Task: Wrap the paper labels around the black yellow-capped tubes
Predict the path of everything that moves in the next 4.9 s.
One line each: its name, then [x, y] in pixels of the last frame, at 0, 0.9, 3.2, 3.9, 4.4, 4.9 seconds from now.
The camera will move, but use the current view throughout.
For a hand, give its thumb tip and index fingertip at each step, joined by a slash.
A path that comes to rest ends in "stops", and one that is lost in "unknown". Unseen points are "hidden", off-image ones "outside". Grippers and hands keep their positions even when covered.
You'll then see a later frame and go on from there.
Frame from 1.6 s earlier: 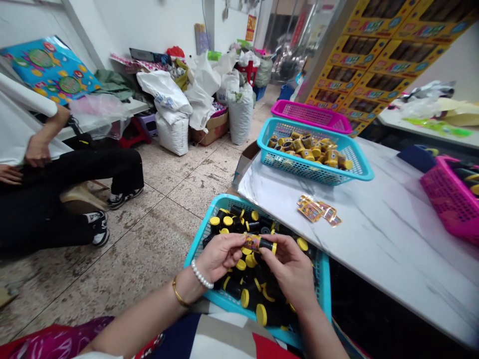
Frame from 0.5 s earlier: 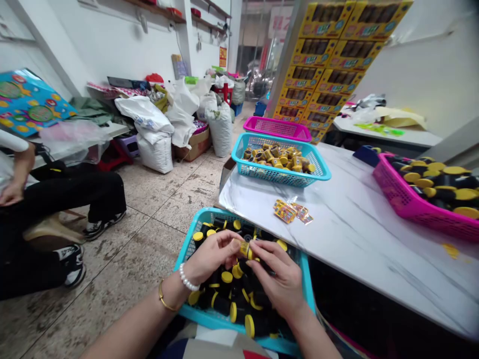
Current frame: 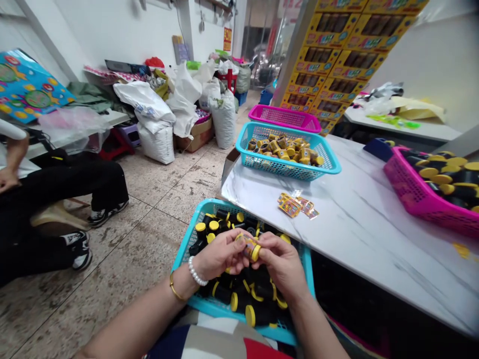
yellow printed label: hidden hidden hidden [290, 206] [245, 243] [244, 241]
left hand: [249, 239]/[251, 243] [253, 236]/[251, 254] [243, 294]/[248, 287] [257, 232]/[253, 238] [246, 240]/[242, 249] [233, 234]/[236, 242]
right hand: [259, 251]/[259, 248] [256, 254]/[255, 251] [289, 210]/[284, 208] [288, 213]/[286, 214] [247, 238]/[250, 250] [250, 236]/[252, 252]

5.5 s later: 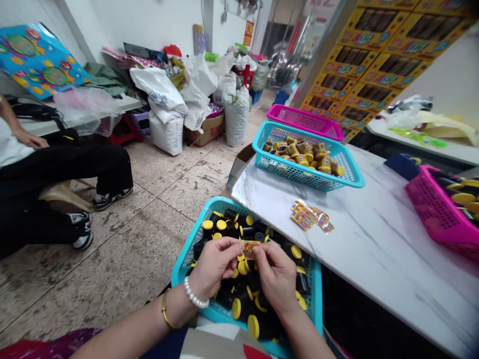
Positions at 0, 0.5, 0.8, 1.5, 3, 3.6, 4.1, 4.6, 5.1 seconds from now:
yellow printed label: [251, 249] [247, 248] [238, 248] [215, 228] [234, 223] [229, 227] [230, 225] [234, 228] [236, 235]
black tube with yellow cap: hidden hidden hidden [235, 230] [246, 228] [234, 228] [233, 225] [235, 228] [237, 236]
left hand: [247, 244]/[243, 252] [245, 249]/[242, 252] [242, 250]/[239, 252] [215, 225]/[213, 227] [233, 223]/[232, 217] [240, 229]/[239, 221] [239, 226]/[238, 213] [237, 225]/[239, 224] [236, 220]/[235, 235]
right hand: [256, 250]/[253, 259] [250, 252]/[249, 254] [245, 253]/[247, 259] [237, 233]/[232, 216] [242, 234]/[249, 222] [241, 235]/[239, 225] [239, 234]/[241, 223] [238, 236]/[242, 225] [242, 241]/[240, 230]

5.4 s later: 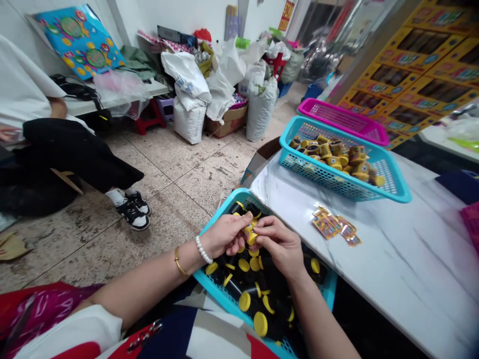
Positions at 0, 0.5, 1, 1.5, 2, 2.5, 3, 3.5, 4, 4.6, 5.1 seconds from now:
yellow printed label: [250, 233] [251, 234] [255, 227] [348, 181] hidden hidden hidden hidden hidden hidden hidden
black tube with yellow cap: [251, 235] [251, 236] [256, 229] [348, 184] hidden hidden hidden hidden hidden hidden hidden
yellow printed label: hidden hidden hidden hidden [325, 217] [271, 228] [260, 234] [258, 239] [254, 238] [241, 226] [244, 224]
left hand: [253, 213]/[250, 237] [253, 216]/[249, 236] [257, 209]/[254, 231] [261, 230]/[261, 242] [271, 265]/[263, 269] [274, 229]/[269, 229] [251, 230]/[251, 241] [250, 229]/[251, 236] [252, 238]/[251, 241] [239, 220]/[234, 223] [244, 221]/[238, 220]
right hand: [257, 238]/[256, 231] [254, 240]/[254, 236] [260, 231]/[260, 226] [357, 178]/[362, 170] [322, 224]/[318, 224] [282, 231]/[280, 228] [268, 229]/[267, 247] [267, 239]/[265, 252] [256, 244]/[254, 248] [244, 246]/[243, 231] [251, 251]/[249, 240]

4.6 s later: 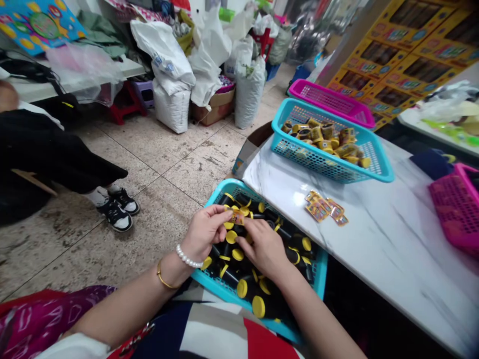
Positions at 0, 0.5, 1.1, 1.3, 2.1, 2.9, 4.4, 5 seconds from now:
yellow printed label: [237, 216] [239, 215] [246, 216] [246, 216] [250, 219] [266, 234] [273, 250] [270, 247]
black tube with yellow cap: hidden [244, 232] [262, 222] [261, 222] [260, 226] [277, 241] [275, 252] [270, 249]
left hand: [235, 211]/[230, 214] [239, 212]/[233, 211] [251, 213]/[242, 216] [248, 212]/[241, 215] [249, 214]/[243, 219] [264, 228]/[256, 209] [271, 237]/[263, 241] [275, 236]/[265, 248]
right hand: [240, 236]/[238, 221] [248, 240]/[245, 230] [261, 226]/[258, 208] [261, 226]/[258, 211] [259, 230]/[256, 212] [275, 248]/[275, 234] [280, 262]/[280, 234] [275, 253]/[274, 241]

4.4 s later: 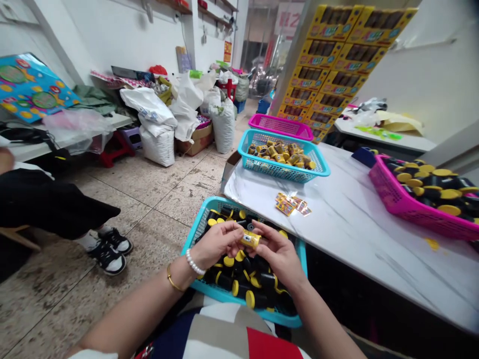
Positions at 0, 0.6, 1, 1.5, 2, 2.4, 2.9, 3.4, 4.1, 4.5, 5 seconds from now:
yellow printed label: hidden hidden hidden hidden hidden hidden [285, 200] [284, 201] [239, 238] stops
left hand: [245, 229]/[243, 236] [249, 228]/[247, 242] [235, 243]/[234, 240] [203, 234]/[200, 223] [206, 232]/[206, 222] [200, 235]/[203, 224] [209, 211]/[204, 199] [231, 230]/[234, 232] [237, 237]/[236, 242] [231, 230]/[232, 236] [235, 236]/[235, 230]
right hand: [255, 247]/[253, 227] [253, 242]/[251, 234] [269, 202]/[267, 197] [314, 202]/[311, 199] [323, 225]/[317, 226] [323, 222]/[317, 222] [284, 206]/[284, 200] [287, 203]/[284, 203] [244, 233]/[243, 221] [244, 230]/[250, 246] [236, 238]/[238, 243]

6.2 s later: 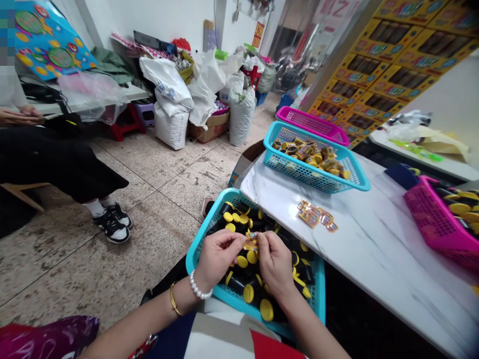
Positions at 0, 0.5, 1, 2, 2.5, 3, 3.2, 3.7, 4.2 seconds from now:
yellow printed label: [251, 240] [250, 245] [253, 237] [253, 244] [250, 236] [241, 235] [239, 229] [225, 233] [230, 237]
left hand: [246, 238]/[248, 245] [247, 245]/[251, 250] [244, 239]/[242, 238] [245, 241]/[245, 242] [247, 239]/[248, 239] [239, 230]/[232, 236] [236, 228]/[235, 227] [225, 220]/[221, 227] [230, 222]/[227, 229]
right hand: [260, 234]/[256, 248] [254, 248]/[249, 232] [258, 235]/[262, 241] [257, 236]/[261, 250] [255, 239]/[252, 246] [262, 232]/[255, 238] [250, 224]/[244, 220] [253, 225]/[251, 224] [257, 230]/[258, 229]

